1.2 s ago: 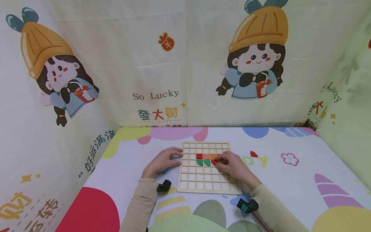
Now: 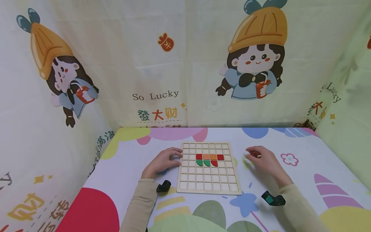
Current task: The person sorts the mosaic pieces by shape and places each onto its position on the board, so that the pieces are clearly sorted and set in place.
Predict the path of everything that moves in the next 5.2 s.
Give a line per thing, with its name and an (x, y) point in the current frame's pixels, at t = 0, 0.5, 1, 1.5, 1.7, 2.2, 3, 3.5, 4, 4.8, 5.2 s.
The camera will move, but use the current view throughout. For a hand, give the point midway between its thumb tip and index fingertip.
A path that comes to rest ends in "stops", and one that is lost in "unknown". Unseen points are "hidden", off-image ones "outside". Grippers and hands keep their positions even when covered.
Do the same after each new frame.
red quarter-circle mosaic piece: (254, 154) (253, 154) (253, 154) (251, 156) (250, 156) (250, 157) (246, 159) (245, 159) (238, 158) (229, 159) (225, 159)
right hand: (247, 154) (254, 156) (254, 158) (252, 158) (252, 158) (250, 159) (247, 161) (246, 161) (239, 160) (230, 161) (226, 161)

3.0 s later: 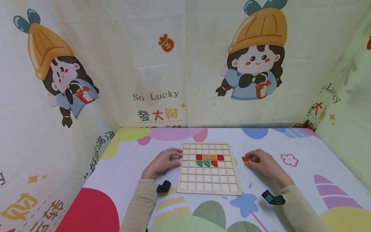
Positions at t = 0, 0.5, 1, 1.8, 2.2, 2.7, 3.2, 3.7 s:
red quarter-circle mosaic piece: (246, 159) (245, 159) (238, 158) (229, 160) (225, 160) (221, 163) stops
right hand: (247, 162) (246, 162) (239, 160) (230, 162) (226, 162) (222, 165) stops

